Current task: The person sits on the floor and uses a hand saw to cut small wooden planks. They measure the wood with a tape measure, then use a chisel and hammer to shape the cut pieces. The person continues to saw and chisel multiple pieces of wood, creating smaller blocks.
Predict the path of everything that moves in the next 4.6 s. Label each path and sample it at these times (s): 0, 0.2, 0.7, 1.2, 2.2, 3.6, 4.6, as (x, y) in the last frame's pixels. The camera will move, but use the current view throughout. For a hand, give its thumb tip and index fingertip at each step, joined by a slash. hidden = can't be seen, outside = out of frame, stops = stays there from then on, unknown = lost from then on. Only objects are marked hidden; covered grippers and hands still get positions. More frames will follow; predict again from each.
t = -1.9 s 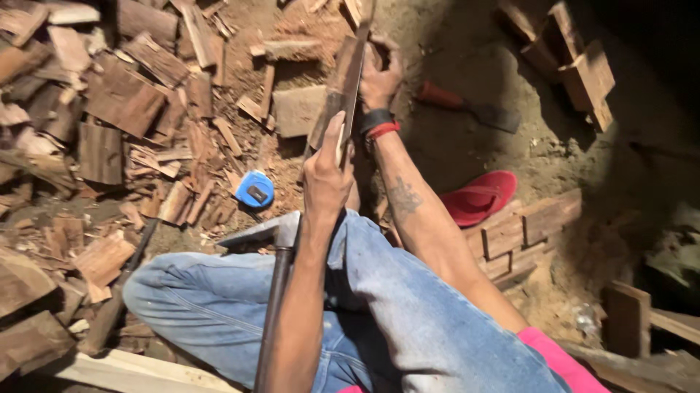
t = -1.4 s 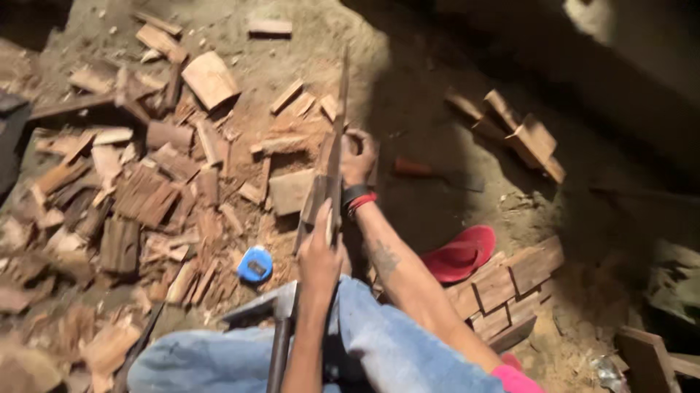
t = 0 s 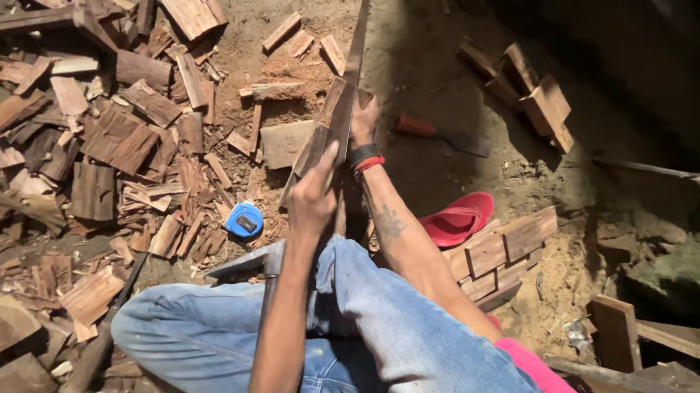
hand saw with pale handle: (347, 93) (329, 171) (326, 171) (327, 172) (320, 177) (324, 181) (321, 198)
stepped dark wooden plank: (318, 140) (316, 150) (316, 149) (317, 146) (312, 146) (321, 128) (315, 124)
left hand: (330, 187)/(331, 153) (309, 264)/(312, 225) (304, 269)/(310, 230) (302, 266)/(307, 235) (303, 285)/(308, 248) (329, 278)/(316, 250) (324, 296)/(315, 265)
right hand: (350, 87)/(359, 86) (351, 87)/(355, 91) (348, 89)/(355, 95) (349, 88)/(354, 89) (348, 88)/(356, 88) (345, 57)/(349, 65) (338, 64)/(346, 58)

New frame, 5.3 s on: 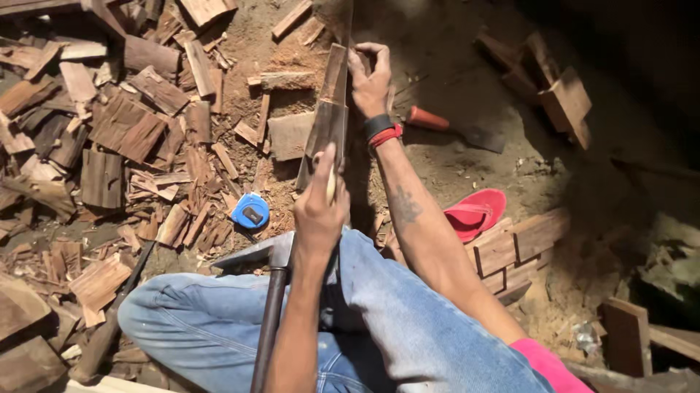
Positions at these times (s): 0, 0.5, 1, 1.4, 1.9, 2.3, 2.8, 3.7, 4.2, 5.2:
hand saw with pale handle: (342, 93) (339, 104) (334, 207) (333, 209) (331, 200) (243, 301) (215, 207) (309, 169) (327, 162) (312, 132)
stepped dark wooden plank: (327, 115) (324, 114) (318, 112) (317, 113) (317, 105) (334, 113) (324, 73) (327, 90) (324, 91) (298, 134)
left hand: (339, 198)/(325, 168) (336, 207)/(323, 175) (323, 334)/(324, 303) (325, 337)/(332, 302) (324, 328)/(327, 296) (270, 375)/(247, 355) (252, 360)/(213, 349) (313, 323)/(283, 288) (341, 279)/(311, 243) (342, 222)/(307, 181)
right hand: (350, 49)/(359, 44) (348, 49)/(358, 44) (328, 39)/(342, 47) (324, 37)/(349, 58) (329, 30)/(352, 48) (353, 57)/(401, 54) (316, 89)/(327, 32) (378, 11)/(364, 21) outside/(356, 26) (322, 23)/(321, 44)

